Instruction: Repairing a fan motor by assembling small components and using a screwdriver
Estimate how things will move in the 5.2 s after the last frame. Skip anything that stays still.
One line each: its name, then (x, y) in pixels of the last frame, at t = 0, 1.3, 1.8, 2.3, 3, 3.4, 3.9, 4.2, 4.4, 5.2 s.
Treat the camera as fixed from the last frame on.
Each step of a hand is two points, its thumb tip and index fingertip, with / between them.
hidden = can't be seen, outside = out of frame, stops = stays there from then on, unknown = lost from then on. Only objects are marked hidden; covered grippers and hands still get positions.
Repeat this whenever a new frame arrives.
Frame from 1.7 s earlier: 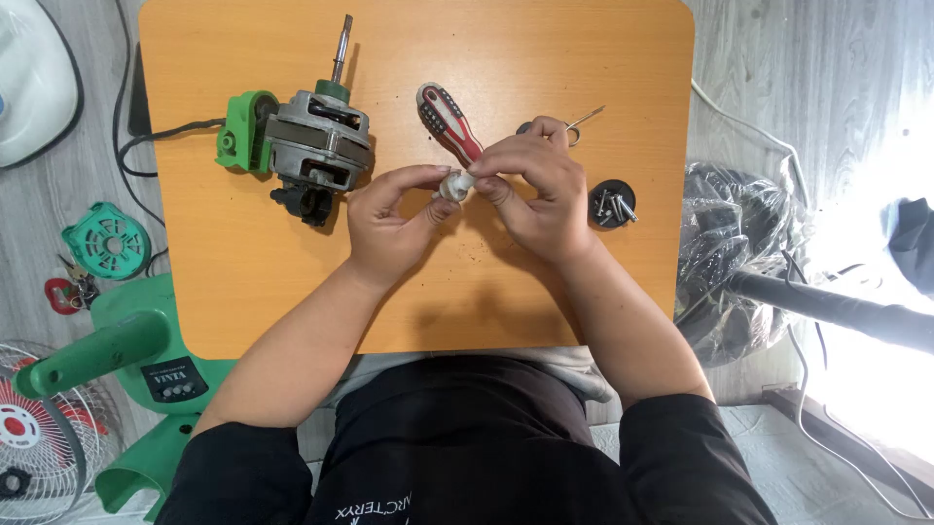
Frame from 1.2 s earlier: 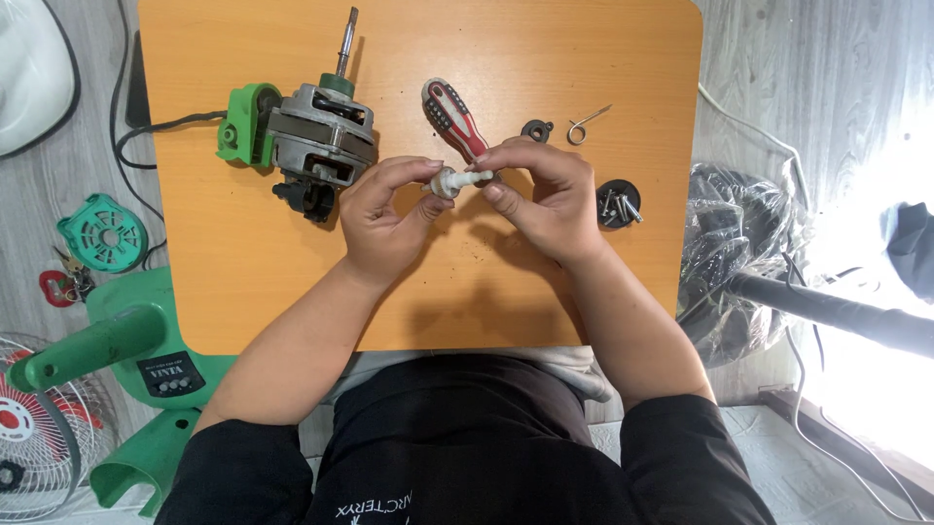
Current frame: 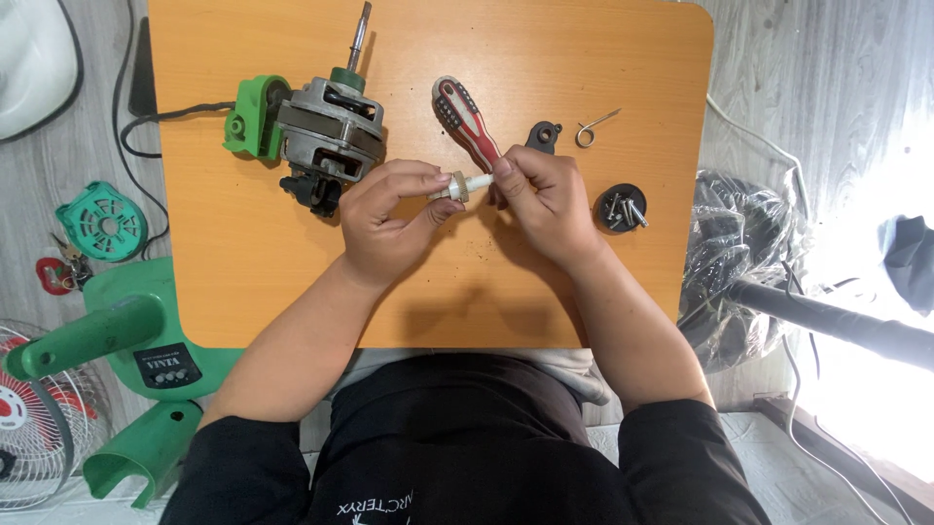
white plastic gear shaft: (463, 185) (378, 219) (375, 219) (376, 211) (374, 217) (374, 218) (374, 225) stops
fan motor with green bracket: (333, 130) (356, 145) (361, 146) (367, 144) (368, 153) stops
black gearbox cover plate: (543, 139) (543, 139) (543, 139) (543, 139) (543, 139) (543, 139) (543, 139) (543, 139) (541, 144) (534, 116)
left hand: (462, 196)/(449, 182) (346, 219)/(305, 191) (352, 224)/(311, 197) (355, 225)/(323, 200) (376, 226)/(339, 208) (368, 222)/(338, 206) (357, 222)/(335, 210) (357, 229)/(332, 209) (359, 228)/(333, 209) (402, 236)/(340, 208)
right hand: (498, 158)/(496, 202) (402, 234)/(403, 219) (399, 225)/(397, 213) (396, 222)/(394, 208) (387, 224)/(388, 215) (387, 226)/(386, 214) (383, 242)/(386, 221) (510, 160)/(505, 127) (525, 175)/(535, 126) (532, 132)/(531, 97)

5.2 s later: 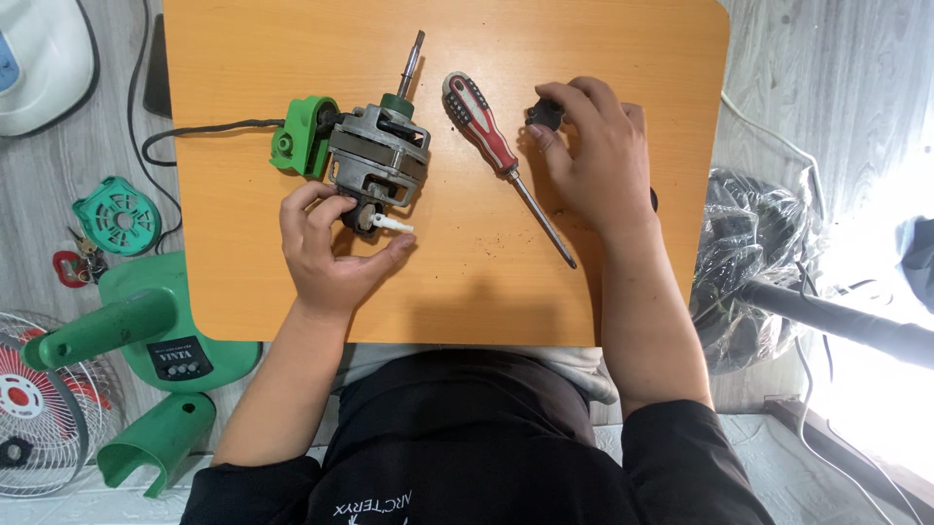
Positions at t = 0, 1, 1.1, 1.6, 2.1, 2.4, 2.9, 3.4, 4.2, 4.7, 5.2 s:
black gearbox cover plate: (544, 114) (428, 211) (420, 221) (407, 226) (399, 227) (394, 217) (380, 209) (378, 210) (380, 213) (382, 210) (381, 205)
left hand: (410, 233)/(349, 204) (379, 212)/(389, 200) (379, 215)/(389, 201) (377, 218)/(386, 201) (377, 220)/(384, 204) (379, 222)/(356, 202) (397, 225)/(352, 193) (394, 217)/(362, 199) stops
right hand: (541, 129)/(542, 94) (429, 249)/(421, 178) (422, 255)/(411, 190) (408, 251)/(395, 214) (398, 249)/(392, 213) (394, 240)/(388, 208) (396, 221)/(384, 204) (398, 210)/(380, 206) (388, 216)/(379, 207) (391, 234)/(394, 206) (392, 224)/(390, 204)

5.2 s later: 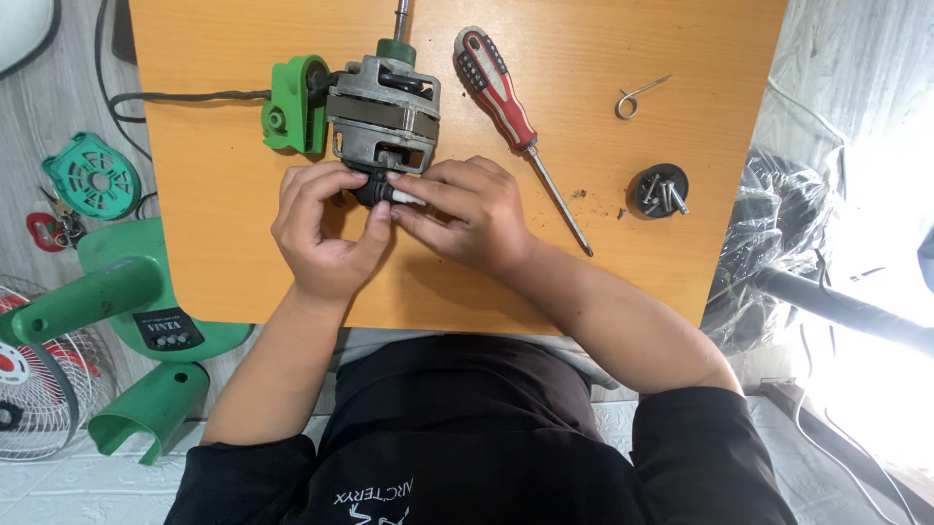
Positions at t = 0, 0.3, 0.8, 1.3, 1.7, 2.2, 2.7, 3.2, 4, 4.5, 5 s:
black gearbox cover plate: (381, 190) (378, 194) (379, 193) (390, 202) (386, 203) (389, 206) (389, 207) (398, 200) (394, 194) stops
red and white screwdriver: (517, 125) (517, 125) (517, 125) (517, 125) (517, 125) (507, 116) (692, 73) (750, 62) (706, 62) (588, 111) (587, 109)
small metal screw: (579, 194) (579, 194) (579, 194) (579, 194) (579, 194) (579, 194) (579, 194) (579, 194) (506, 195) (433, 248) (422, 236)
left hand: (389, 200)/(364, 181) (381, 199)/(363, 184) (380, 203)/(366, 183) (397, 213)/(399, 182) (385, 195)/(396, 178) (390, 194)/(392, 190) (387, 197)/(392, 191) (420, 200)/(399, 178) (435, 246)/(397, 210) (449, 256)/(437, 238) (438, 251)/(426, 232)
right hand: (393, 204)/(390, 183) (388, 207)/(386, 187) (391, 208)/(390, 190) (404, 213)/(395, 196) (416, 215)/(392, 188) (486, 122)/(512, 48) (717, 34)/outside (818, 15)/outside (766, 33)/(762, 12) (629, 90)/(637, 58) (628, 88)/(636, 64)

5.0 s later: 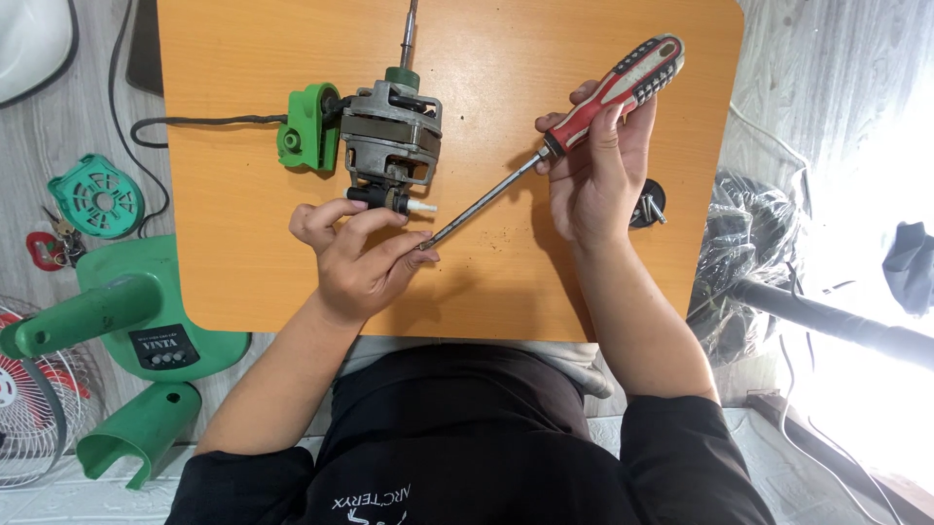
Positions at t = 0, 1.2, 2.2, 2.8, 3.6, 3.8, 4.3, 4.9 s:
red and white screwdriver: (572, 128) (575, 151) (568, 170) (544, 154) (619, 143) (609, 144) (605, 148) (618, 144)
small metal screw: (422, 246) (411, 241) (399, 238) (360, 233) (418, 188) (413, 189) (410, 196) (420, 183)
left hand: (439, 255)/(427, 238) (430, 241)/(411, 237) (415, 236)/(399, 233) (411, 240)/(369, 224) (406, 213)/(384, 200) (404, 212)/(387, 199) (405, 210)/(390, 194) (414, 216)/(422, 191)
right hand: (607, 109)/(613, 89) (613, 143)/(668, 79) (632, 167)/(691, 98) (578, 135)/(645, 68) (674, 129)/(695, 102) (668, 128)/(690, 103) (662, 123)/(676, 106) (679, 122)/(682, 109)

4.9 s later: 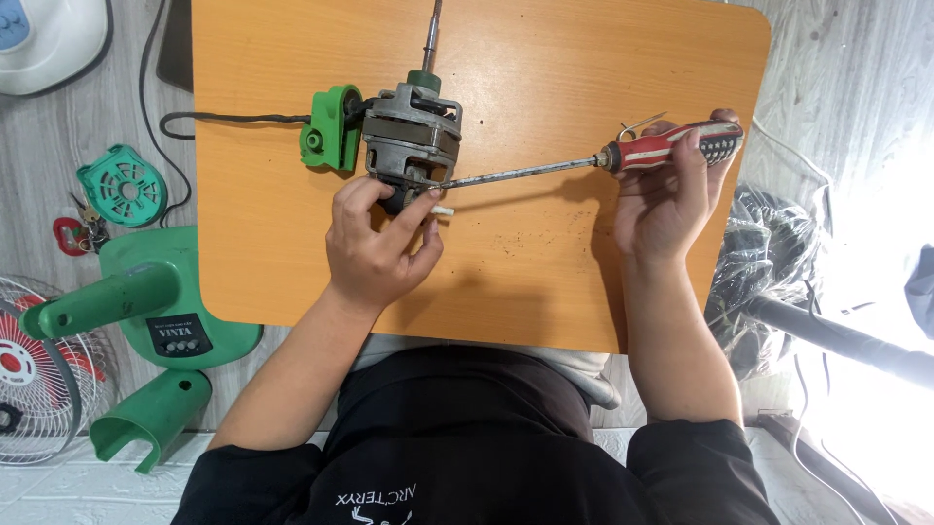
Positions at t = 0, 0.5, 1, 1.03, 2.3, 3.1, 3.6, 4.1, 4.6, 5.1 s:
red and white screwdriver: (636, 155) (629, 156) (629, 156) (629, 156) (618, 160) (615, 159) (614, 163) (614, 172) (615, 186) (607, 208)
left hand: (429, 217)/(439, 193) (421, 212)/(428, 199) (427, 206)/(429, 195) (427, 206)/(430, 196) (414, 204)/(429, 194) (418, 203)/(429, 193) (421, 207)/(427, 195) (419, 206)/(425, 192) (422, 205)/(419, 197) (422, 207)/(418, 203)
right hand: (700, 134)/(703, 122) (690, 135)/(693, 123) (689, 135)/(695, 121) (689, 135)/(694, 121) (673, 140)/(706, 121) (673, 143)/(708, 123) (670, 146)/(705, 124) (674, 160)/(714, 138) (669, 184)/(730, 155) (657, 214)/(722, 197)

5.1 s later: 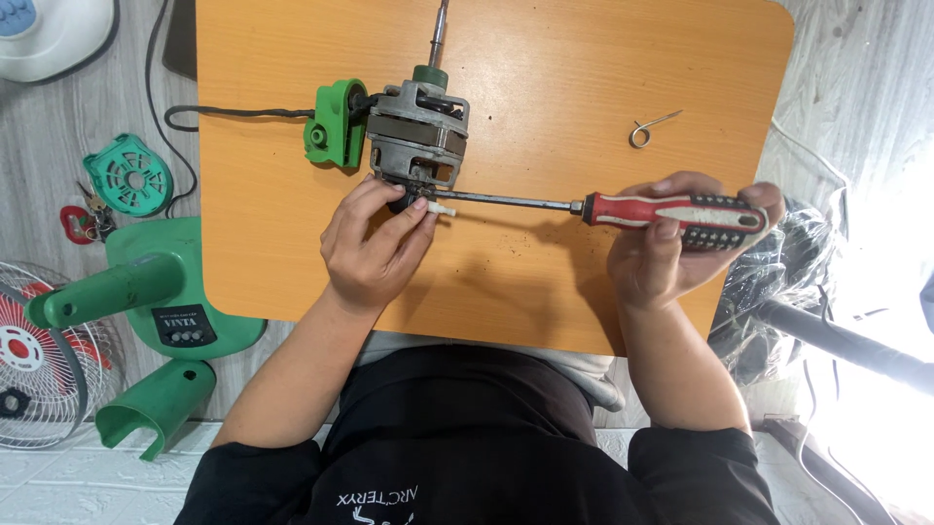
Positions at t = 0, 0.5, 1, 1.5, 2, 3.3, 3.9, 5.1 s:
red and white screwdriver: (617, 211) (603, 243) (603, 234) (603, 225) (601, 230) (601, 232) (602, 224) (604, 212)
right hand: (668, 219)/(737, 203) (669, 283)/(736, 272) (688, 296)/(741, 255) (697, 269)/(758, 238) (686, 276)/(729, 247) (685, 268)/(731, 243) (679, 284)/(730, 230) (692, 237)/(717, 207)

